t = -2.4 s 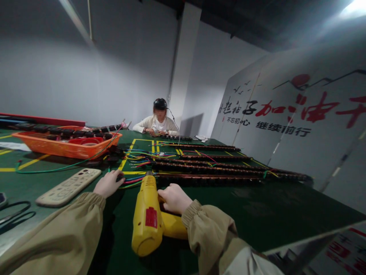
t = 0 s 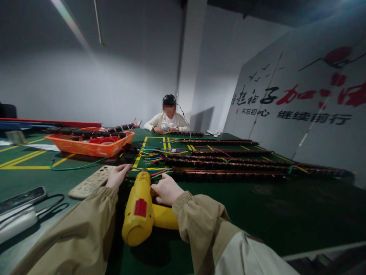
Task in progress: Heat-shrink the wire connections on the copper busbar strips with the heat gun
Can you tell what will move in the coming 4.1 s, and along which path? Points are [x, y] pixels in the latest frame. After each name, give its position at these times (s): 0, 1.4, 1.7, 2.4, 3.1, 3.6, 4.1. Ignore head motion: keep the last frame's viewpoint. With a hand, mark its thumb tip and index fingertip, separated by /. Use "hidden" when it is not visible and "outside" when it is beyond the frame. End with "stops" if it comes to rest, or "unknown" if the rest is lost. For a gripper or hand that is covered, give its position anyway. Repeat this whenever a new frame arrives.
yellow heat gun: [142, 210] [131, 212] [124, 211] [147, 207] [155, 204] [123, 212] [140, 209]
right hand: [151, 200]/[156, 192] [143, 199]/[149, 191] [139, 198]/[143, 190] [159, 197]/[162, 189] [165, 195]/[167, 188] [140, 199]/[143, 191] [153, 199]/[155, 191]

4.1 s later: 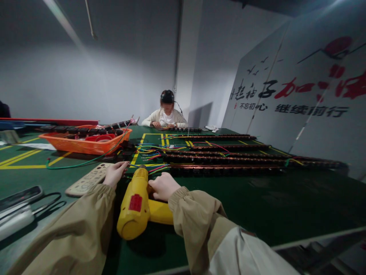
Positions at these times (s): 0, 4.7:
yellow heat gun: [138, 205] [157, 200]
right hand: [150, 195]/[153, 187] [165, 191]/[168, 183]

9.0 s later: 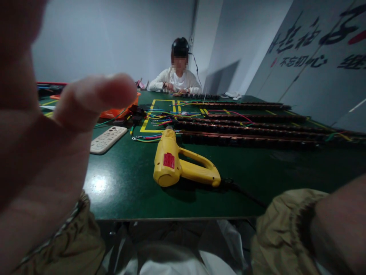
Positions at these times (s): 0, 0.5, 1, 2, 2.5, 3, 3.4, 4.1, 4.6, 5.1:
black and copper busbar strip with wires: [246, 140] [246, 140] [246, 140] [244, 142] [247, 141] [251, 137] [255, 138] [246, 131] [246, 126] [246, 126]
black and copper busbar strip with wires: [263, 131] [263, 131] [263, 131] [259, 131] [261, 127] [277, 108] [280, 110] [275, 109] [269, 131] [268, 120]

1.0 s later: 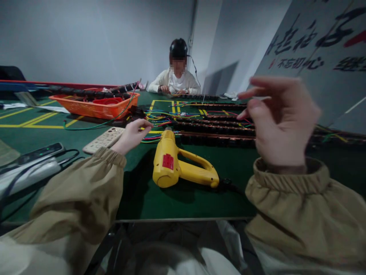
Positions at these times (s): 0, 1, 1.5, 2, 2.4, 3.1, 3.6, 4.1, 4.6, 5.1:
black and copper busbar strip with wires: [243, 140] [242, 142] [245, 142] [249, 138] [253, 139] [244, 132] [242, 127] stops
black and copper busbar strip with wires: [250, 131] [257, 131] [259, 128] [274, 109] [277, 111] [271, 111] [266, 132] [266, 121] [246, 131] [246, 138]
left hand: [153, 128]/[154, 127] [165, 127]/[163, 124] [165, 102]/[164, 105] [178, 45]/[172, 43] [188, 35]/[179, 21] [185, 55]/[180, 39] [160, 111]/[165, 104] [155, 103]/[160, 90] [138, 110]/[143, 101] [147, 124]/[149, 121]
right hand: [240, 105]/[236, 92] [203, 141]/[204, 136] [202, 141]/[203, 136] [199, 134]/[200, 128] [221, 136]/[232, 130] [230, 137]/[239, 129] [250, 144]/[252, 133] [281, 126]/[286, 116] [257, 138]/[258, 129] [235, 140]/[237, 134]

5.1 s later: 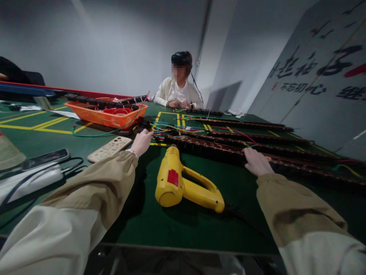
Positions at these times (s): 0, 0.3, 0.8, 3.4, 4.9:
yellow heat gun: [177, 180] [177, 180] [176, 186] [148, 199] [158, 198]
black and copper busbar strip with wires: [252, 159] [251, 160] [259, 165] hidden [254, 168]
left hand: [152, 136]/[155, 133] [150, 139]/[153, 137] [149, 144]/[149, 144] unknown
right hand: [240, 159]/[242, 153] [236, 163]/[237, 149] [196, 209]/[186, 185] [155, 228]/[167, 194] [177, 219]/[182, 203]

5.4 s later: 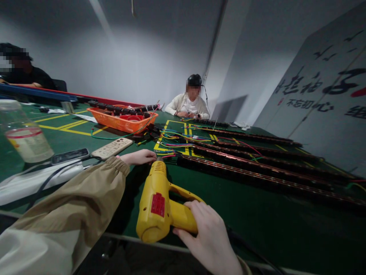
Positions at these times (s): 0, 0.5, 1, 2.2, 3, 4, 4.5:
yellow heat gun: [160, 204] [164, 201] [175, 198] [156, 201] [172, 196] [159, 200] [172, 196]
right hand: [178, 228]/[184, 209] [179, 222]/[187, 209] [187, 221]/[198, 210] [169, 225]/[182, 210] [184, 220]/[196, 208] [171, 223]/[183, 209] [184, 220]/[195, 208]

